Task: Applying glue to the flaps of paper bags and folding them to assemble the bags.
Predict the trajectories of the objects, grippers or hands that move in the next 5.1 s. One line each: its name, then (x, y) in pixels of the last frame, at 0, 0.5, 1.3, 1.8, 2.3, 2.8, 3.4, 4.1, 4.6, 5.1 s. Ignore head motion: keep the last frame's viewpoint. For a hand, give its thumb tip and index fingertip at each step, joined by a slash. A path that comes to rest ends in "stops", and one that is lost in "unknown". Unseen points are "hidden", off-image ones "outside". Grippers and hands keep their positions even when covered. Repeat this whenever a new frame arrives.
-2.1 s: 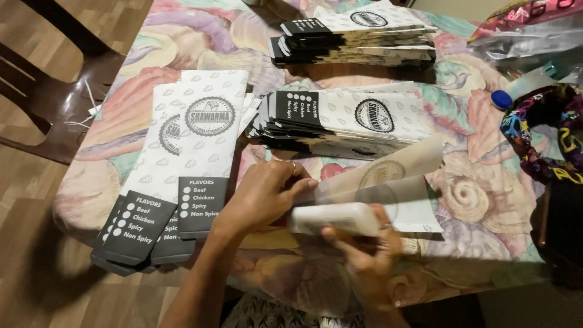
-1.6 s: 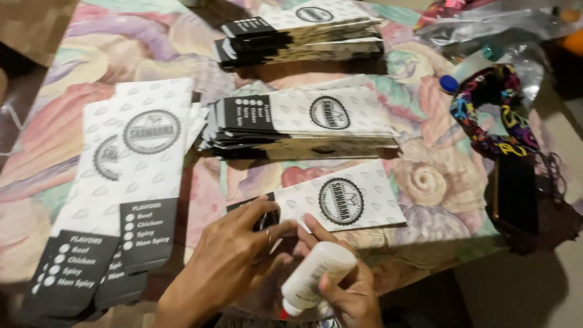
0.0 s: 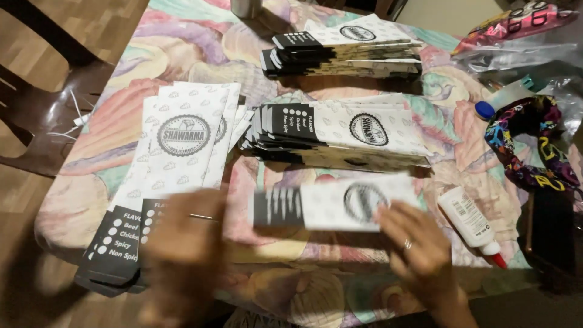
white glue bottle with red tip: (469, 223) (473, 225) (452, 245) (455, 247) (351, 241) (349, 252) (486, 264) (472, 227) (472, 227) (482, 234)
black and white shawarma paper bag: (335, 204) (339, 214) (343, 213) (344, 212) (344, 202) (342, 214) (341, 215) (193, 175) (191, 179) (191, 179)
black and white shawarma paper bag: (342, 126) (342, 126) (342, 126) (342, 126) (342, 126) (342, 126) (342, 126) (339, 126) (339, 215) (348, 214)
left hand: (223, 204)/(215, 194) (317, 242)/(317, 228) (307, 203)/(296, 202) (306, 199)/(293, 202) (305, 194)/(297, 200) (318, 216)/(307, 219) (316, 272)/(304, 257) (153, 195)/(143, 184) (262, 234)/(265, 223) (308, 243)/(317, 230)
right hand: (392, 232)/(379, 211) (466, 242)/(488, 210) (452, 252)/(488, 241) (454, 255)/(491, 245) (347, 251)/(364, 242) (356, 270)/(356, 225) (491, 259)/(480, 239) (386, 162)/(384, 132) (383, 245)/(380, 228) (483, 245)/(498, 228)

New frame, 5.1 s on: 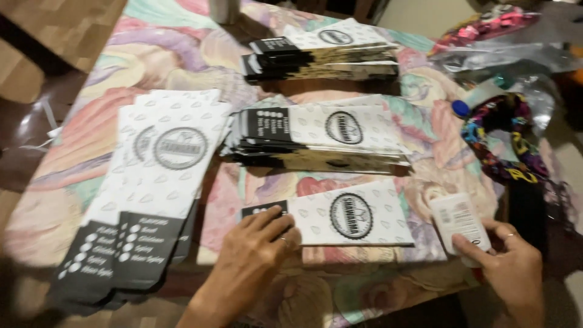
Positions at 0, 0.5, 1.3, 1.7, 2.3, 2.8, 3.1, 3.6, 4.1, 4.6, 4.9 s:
white glue bottle with red tip: (460, 228) (420, 243) (459, 249) (369, 236) (318, 229) (346, 281) (445, 269) (417, 271) (447, 254) (444, 213) (453, 217)
black and white shawarma paper bag: (328, 215) (323, 212) (331, 211) (332, 208) (330, 206) (329, 218) (327, 220) (323, 216) (324, 219) (174, 179) (148, 185)
left hand: (288, 246)/(297, 232) (285, 207)/(276, 211) (283, 203)/(274, 204) (281, 200)/(271, 208) (280, 198)/(272, 205) (282, 255)/(290, 237) (280, 258)/(289, 237) (255, 266)/(263, 243) (296, 251)/(312, 230) (133, 212)/(113, 190) (134, 210)/(104, 191)
right hand: (461, 239)/(475, 222) (421, 253)/(441, 246) (456, 248)/(485, 241) (371, 244)/(403, 238) (325, 237)/(335, 233) (356, 281)/(352, 234) (443, 259)/(431, 234) (425, 269)/(414, 238) (455, 247)/(440, 226) (436, 201)/(442, 176) (367, 171)/(364, 138)

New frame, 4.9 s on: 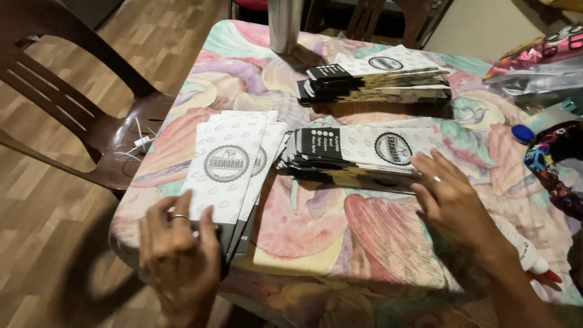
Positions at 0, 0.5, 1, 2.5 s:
white glue bottle with red tip: (521, 251) (521, 251) (506, 243) (496, 275)
black and white shawarma paper bag: (369, 147) (372, 220) (375, 230) (374, 224)
left hand: (209, 209)/(189, 191) (288, 221)/(286, 212) (343, 252)/(346, 243) (329, 213)/(321, 218)
right hand: (415, 192)/(413, 160) (427, 263)/(409, 237) (514, 271)/(529, 235) (489, 285)/(542, 287)

